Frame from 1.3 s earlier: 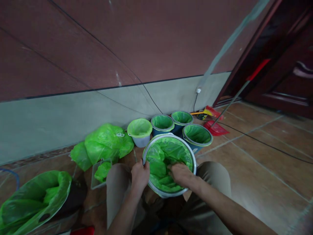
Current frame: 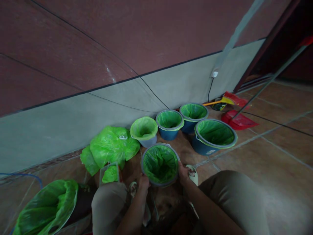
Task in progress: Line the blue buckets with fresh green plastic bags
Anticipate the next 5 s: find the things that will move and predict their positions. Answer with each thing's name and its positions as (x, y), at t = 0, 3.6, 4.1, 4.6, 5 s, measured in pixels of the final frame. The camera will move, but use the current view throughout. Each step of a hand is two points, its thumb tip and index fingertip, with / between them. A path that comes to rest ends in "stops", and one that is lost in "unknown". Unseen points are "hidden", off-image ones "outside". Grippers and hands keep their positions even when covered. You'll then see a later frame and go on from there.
dark brown bucket: (66, 209) (64, 218) (69, 206) (110, 173) (146, 173)
green bag with white drawstring: (47, 209) (50, 215) (60, 203) (104, 164) (144, 167)

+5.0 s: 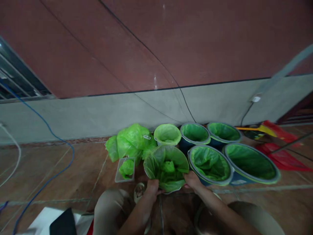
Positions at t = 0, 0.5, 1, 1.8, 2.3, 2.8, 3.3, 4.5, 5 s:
dark brown bucket: (167, 175) (171, 174) (173, 166) stops
green bag with white drawstring: (166, 168) (172, 167) (173, 164) (172, 162) (172, 161) (172, 160) (173, 165) (175, 167) (173, 160)
left hand: (160, 180)/(159, 178) (165, 178)/(163, 180) (160, 155)/(157, 159) (160, 156)/(158, 158) (155, 153)/(156, 152) (159, 147)/(159, 148) (159, 154)/(159, 155) (160, 155)/(161, 156) (155, 148)/(154, 150)
right hand: (181, 175)/(182, 177) (184, 175)/(187, 178) (183, 156)/(186, 158) (188, 159)/(187, 158) (189, 156)/(186, 155) (185, 151)/(186, 149) (187, 154)/(185, 156) (188, 153)/(185, 155) (188, 156)/(190, 154)

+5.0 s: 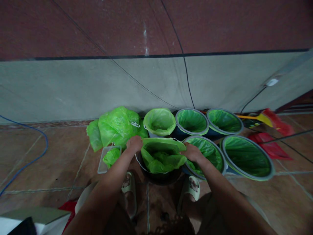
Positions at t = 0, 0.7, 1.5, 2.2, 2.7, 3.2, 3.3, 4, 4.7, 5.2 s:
left hand: (141, 141)/(140, 143) (168, 158)/(168, 154) (152, 158)/(154, 157) (152, 149)/(151, 152) (149, 150)/(149, 153) (153, 169)/(154, 171) (153, 167)/(152, 170) (157, 163)/(160, 157) (162, 157)/(165, 157) unknown
right hand: (181, 152)/(182, 149) (178, 150)/(178, 146) (175, 153)/(171, 144) (169, 155)/(169, 149) (171, 156)/(170, 159) (172, 163)/(167, 156) (168, 168)/(162, 154) (171, 159)/(171, 163) (165, 162)/(162, 154) (171, 154)/(167, 153)

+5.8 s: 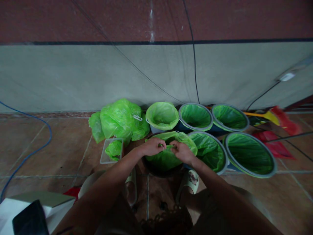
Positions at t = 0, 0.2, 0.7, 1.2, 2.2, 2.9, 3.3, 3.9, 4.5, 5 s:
green bag with white drawstring: (169, 151) (169, 151) (163, 147) (163, 151) (157, 152) (161, 152) (160, 150) (160, 158) (159, 154) (160, 154)
left hand: (165, 148)/(167, 151) (165, 147)/(169, 148) (159, 131)/(164, 129) (157, 130)/(162, 131) (166, 119)/(171, 119) (169, 137)/(171, 142) (164, 130)/(167, 134) (173, 149)/(177, 152) (168, 134)/(168, 141) (167, 136)/(169, 138)
right hand: (172, 149)/(168, 145) (168, 152)/(165, 144) (175, 135)/(173, 136) (179, 136)/(181, 131) (162, 138)/(161, 136) (181, 123)/(179, 122) (185, 118)/(180, 121) (173, 133)/(169, 129) (168, 136)/(170, 142) (169, 145)/(174, 150)

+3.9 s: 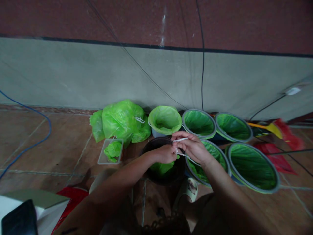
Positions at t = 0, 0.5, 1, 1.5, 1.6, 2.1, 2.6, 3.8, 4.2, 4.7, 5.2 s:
green bag with white drawstring: (163, 165) (161, 160) (161, 161) (160, 163) (160, 163) (163, 163) (164, 162) (162, 159) stops
left hand: (176, 157)/(180, 159) (171, 140)/(171, 147) (170, 142)/(172, 144) (172, 151)/(173, 153) (172, 151)/(172, 153) (173, 148)/(171, 148) (172, 141)/(168, 143) (174, 135)/(171, 140) (172, 142)/(172, 145) (175, 142)/(174, 147) (173, 142)/(171, 141)
right hand: (179, 141)/(174, 136) (172, 143)/(173, 149) (172, 151)/(176, 157) (172, 146)/(167, 144) (171, 150)/(168, 149) (172, 149)/(169, 147) (176, 139)/(174, 139) (176, 138)/(175, 141) (173, 141)/(173, 145) (174, 140)/(171, 141) (171, 144)/(171, 145)

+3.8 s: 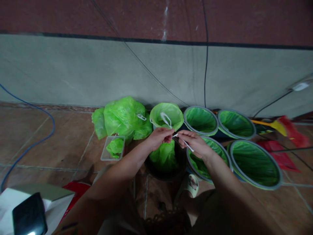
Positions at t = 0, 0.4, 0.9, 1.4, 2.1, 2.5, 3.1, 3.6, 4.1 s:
green bag with white drawstring: (163, 155) (163, 157) (164, 156) (163, 155) (163, 158) (164, 157) (163, 157) (163, 157) (167, 164)
left hand: (176, 132)/(173, 137) (174, 139)/(173, 141) (176, 138)/(176, 143) (174, 139)/(172, 138) (173, 141)/(175, 141) (175, 142)/(175, 138) (164, 142)/(166, 143) (165, 149)/(165, 136) (171, 143)/(173, 143)
right hand: (177, 135)/(177, 137) (175, 137)/(175, 141) (176, 137)/(172, 137) (173, 141)/(173, 141) (172, 143)/(171, 143) (173, 141)/(172, 143) (180, 145)/(176, 143) (169, 143)/(172, 149) (168, 157)/(166, 133)

